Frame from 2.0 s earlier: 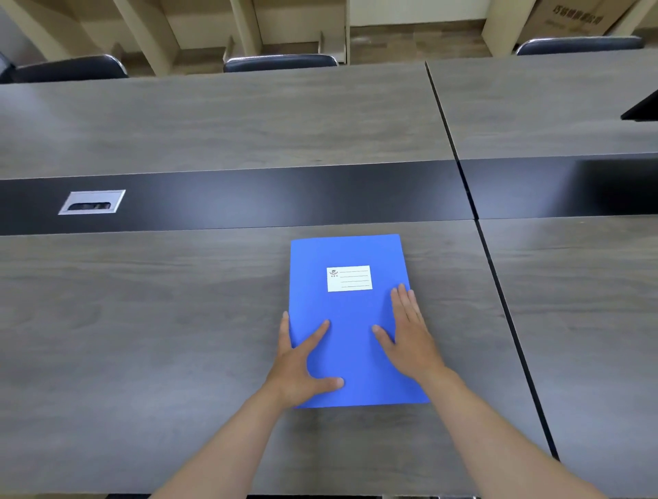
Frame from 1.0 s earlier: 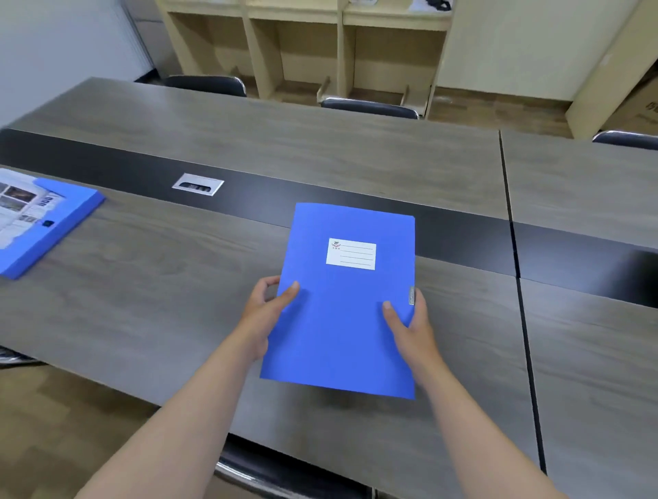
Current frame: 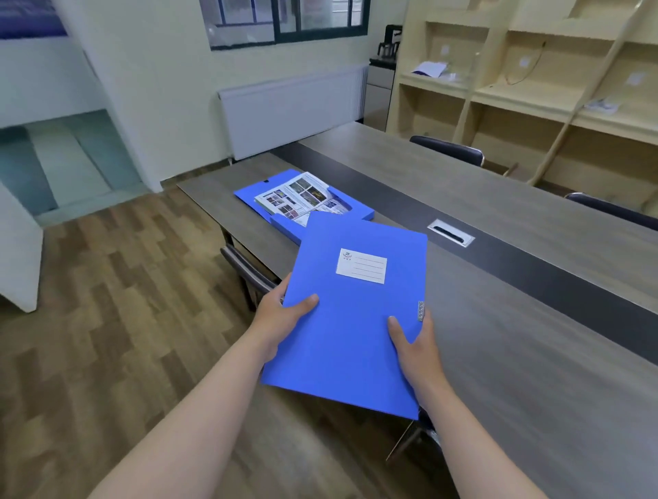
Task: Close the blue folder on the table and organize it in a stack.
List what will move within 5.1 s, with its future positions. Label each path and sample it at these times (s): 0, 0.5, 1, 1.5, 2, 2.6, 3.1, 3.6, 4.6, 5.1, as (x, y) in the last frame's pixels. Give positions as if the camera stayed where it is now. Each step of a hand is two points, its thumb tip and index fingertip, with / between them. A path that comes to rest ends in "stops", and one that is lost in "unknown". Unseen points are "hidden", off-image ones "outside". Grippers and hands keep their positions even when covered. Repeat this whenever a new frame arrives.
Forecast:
blue box folder with white label: (353, 307) (324, 232) (344, 208) (361, 237) (379, 253) (378, 258) stops
white illustrated booklet: (300, 198) (300, 198) (300, 198) (300, 198) (300, 198) (300, 198) (300, 198) (308, 210) (291, 184) (284, 196)
left hand: (320, 294)/(312, 274) (301, 217)/(297, 207) (326, 196)/(327, 190) (346, 217)/(351, 211) (364, 239)/(362, 227) (362, 237)/(364, 229) (288, 201)/(287, 193) (273, 193)/(267, 188) (272, 173)/(285, 166) (284, 215)/(289, 215)
right hand: (389, 317)/(407, 301) (348, 242)/(361, 237) (359, 215)/(373, 209) (373, 246)/(386, 247) (384, 255)/(415, 264) (386, 264)/(417, 269) (325, 223)/(347, 221) (310, 228)/(333, 224) (318, 232)/(337, 230) (318, 231)/(337, 230)

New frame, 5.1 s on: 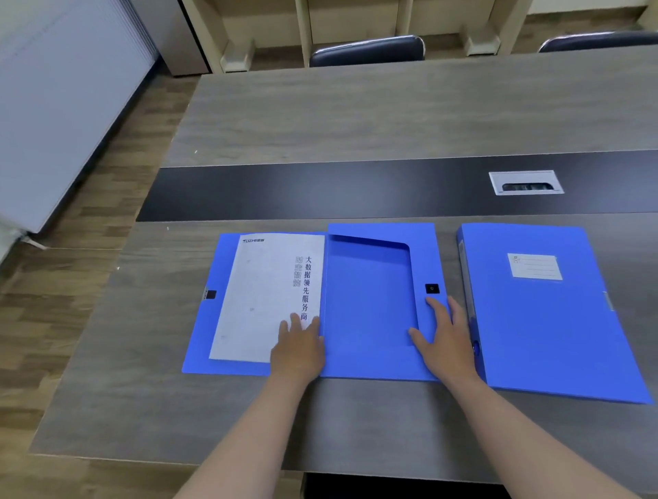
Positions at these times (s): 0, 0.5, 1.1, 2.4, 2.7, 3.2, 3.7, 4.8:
blue box folder with white label: (327, 302) (327, 302) (327, 302) (321, 305) (323, 302) (382, 300) (393, 297) (386, 300)
white illustrated booklet: (271, 296) (276, 298) (356, 295) (375, 295) (375, 295) (375, 295) hidden hidden
left hand: (317, 336)/(314, 323) (272, 330)/(235, 295) (342, 326)/(331, 303) (213, 327)/(180, 319) (186, 315)/(190, 308) (336, 334)/(343, 293) (445, 339)/(441, 310) (456, 388)/(438, 365)
right hand: (412, 328)/(430, 299) (411, 328)/(429, 299) (411, 328)/(429, 298) (411, 327)/(429, 297) (411, 328)/(430, 298) (410, 327)/(424, 298) (454, 294)/(427, 303) (421, 311)/(431, 282)

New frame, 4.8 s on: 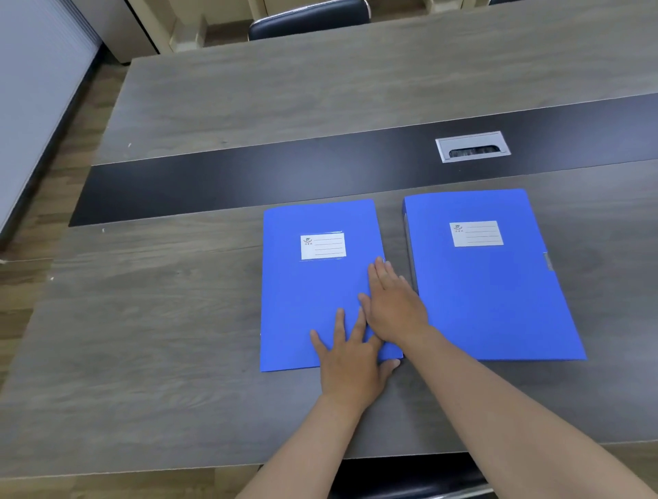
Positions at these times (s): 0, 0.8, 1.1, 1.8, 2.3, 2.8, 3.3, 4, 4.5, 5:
blue box folder with white label: (325, 284) (324, 286) (323, 273) (498, 256) (489, 274) (482, 282) (344, 300) (103, 373) (88, 316) (101, 320)
left hand: (397, 365)/(384, 344) (290, 283)/(273, 270) (286, 272)/(281, 260) (477, 250)/(442, 228) (461, 269)/(443, 259) (456, 279)/(439, 270) (296, 310)/(294, 299) (17, 384)/(40, 366) (24, 320)/(44, 311) (43, 321)/(57, 308)
right hand: (363, 291)/(374, 261) (352, 278)/(385, 262) (352, 273)/(373, 254) (551, 257)/(560, 241) (535, 277)/(542, 258) (528, 282)/(523, 267) (387, 304)/(386, 280) (111, 395)/(137, 363) (88, 324)/(115, 299) (102, 329)/(127, 305)

